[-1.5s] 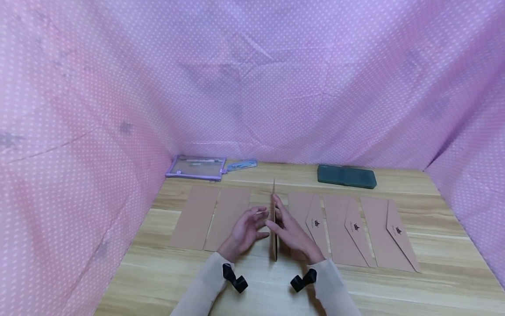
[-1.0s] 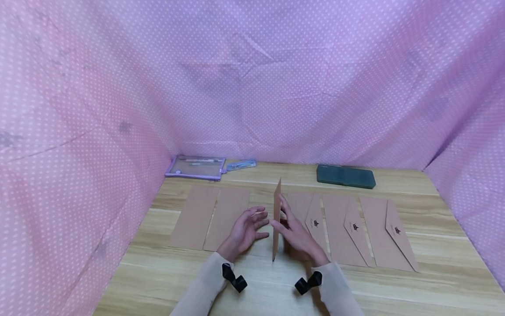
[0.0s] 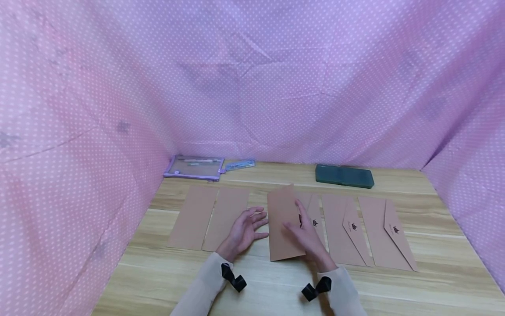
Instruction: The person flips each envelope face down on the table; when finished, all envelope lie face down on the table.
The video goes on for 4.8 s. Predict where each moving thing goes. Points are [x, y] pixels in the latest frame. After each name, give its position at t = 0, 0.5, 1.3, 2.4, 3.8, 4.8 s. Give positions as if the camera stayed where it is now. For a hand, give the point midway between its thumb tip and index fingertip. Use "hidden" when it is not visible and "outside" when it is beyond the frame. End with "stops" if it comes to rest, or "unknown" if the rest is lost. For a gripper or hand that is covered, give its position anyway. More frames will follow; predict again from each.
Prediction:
brown paper envelope: [285, 223] [285, 222] [276, 218] [264, 223] stops
left hand: [257, 212] [260, 216] [260, 225] [244, 222] [239, 219] [242, 212]
right hand: [290, 212] [294, 215] [293, 216] [282, 224] stops

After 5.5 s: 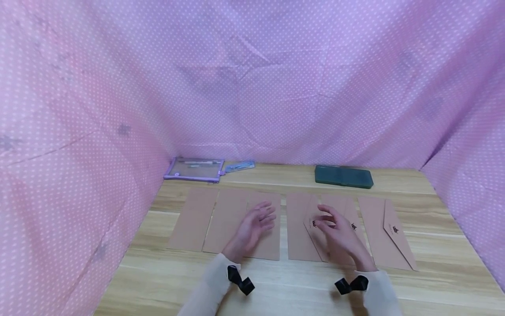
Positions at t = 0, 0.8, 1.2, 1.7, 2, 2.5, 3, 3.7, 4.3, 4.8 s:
left hand: [266, 209] [279, 210] [282, 211] [278, 208] [276, 208] [277, 204] [275, 201] [279, 200] [287, 200] [291, 202]
right hand: [317, 216] [317, 226] [315, 230] [315, 231] [315, 231] [312, 229] [305, 228] [301, 221] stops

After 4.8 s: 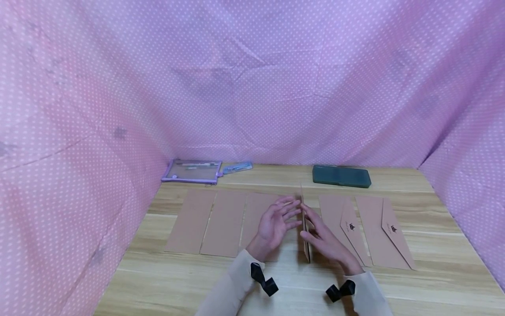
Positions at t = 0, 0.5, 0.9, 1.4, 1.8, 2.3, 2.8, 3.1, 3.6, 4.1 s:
brown paper envelope: [305, 222] [306, 221] [309, 221] [313, 221] [314, 221] [315, 223] [315, 215] [314, 214] [309, 218] [303, 226]
left hand: [287, 203] [290, 206] [288, 212] [288, 215] [288, 216] [291, 221] [296, 226] [299, 231] [293, 234] [287, 240]
right hand: [301, 219] [304, 218] [312, 218] [317, 218] [319, 218] [324, 220] [326, 214] [325, 215] [323, 228] [317, 237]

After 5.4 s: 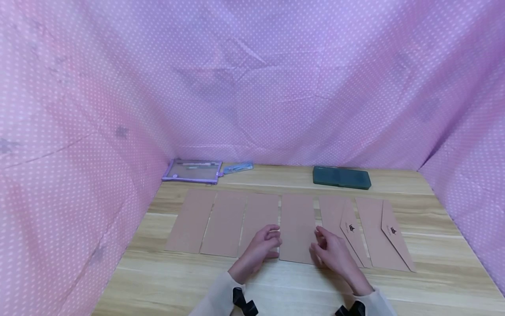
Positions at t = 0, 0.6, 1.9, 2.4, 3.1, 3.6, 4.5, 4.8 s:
left hand: [279, 237] [297, 230] [329, 222] [330, 224] [331, 224] [321, 220] [325, 216] [327, 215]
right hand: [314, 239] [337, 229] [358, 230] [355, 235] [354, 239] [354, 239] [349, 232] [346, 227]

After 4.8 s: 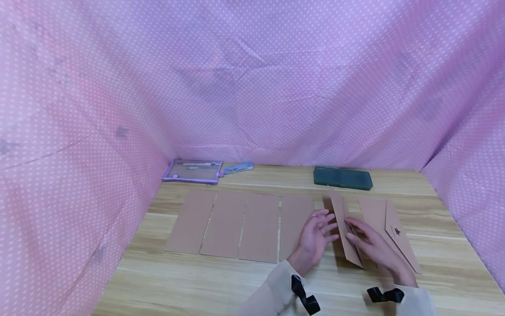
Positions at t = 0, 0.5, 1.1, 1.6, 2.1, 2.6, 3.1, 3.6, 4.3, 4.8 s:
brown paper envelope: [345, 229] [345, 227] [348, 226] [351, 226] [355, 226] [360, 227] [362, 229] [361, 227] [353, 225] [347, 229]
left hand: [327, 216] [330, 214] [334, 212] [341, 216] [343, 223] [339, 226] [341, 228] [343, 235] [339, 236] [334, 237]
right hand: [347, 228] [347, 225] [354, 218] [356, 220] [360, 219] [371, 219] [371, 223] [371, 222] [365, 223] [361, 236]

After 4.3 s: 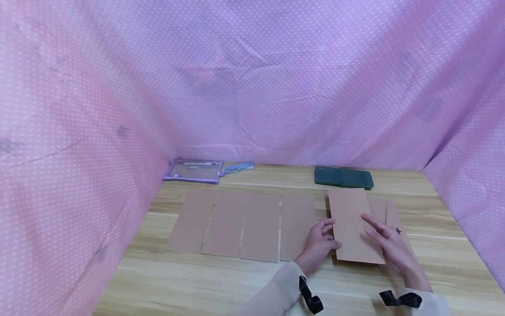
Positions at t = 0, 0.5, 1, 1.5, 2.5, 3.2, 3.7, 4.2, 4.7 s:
brown paper envelope: [353, 225] [348, 228] [343, 232] [341, 233] stops
left hand: [340, 235] [334, 237] [331, 238] [331, 238] [331, 238] [353, 238] [374, 237] [379, 236] [380, 236]
right hand: [366, 223] [362, 236] [357, 239] [355, 243] [356, 243] [380, 235] [401, 232] [405, 236] [402, 236]

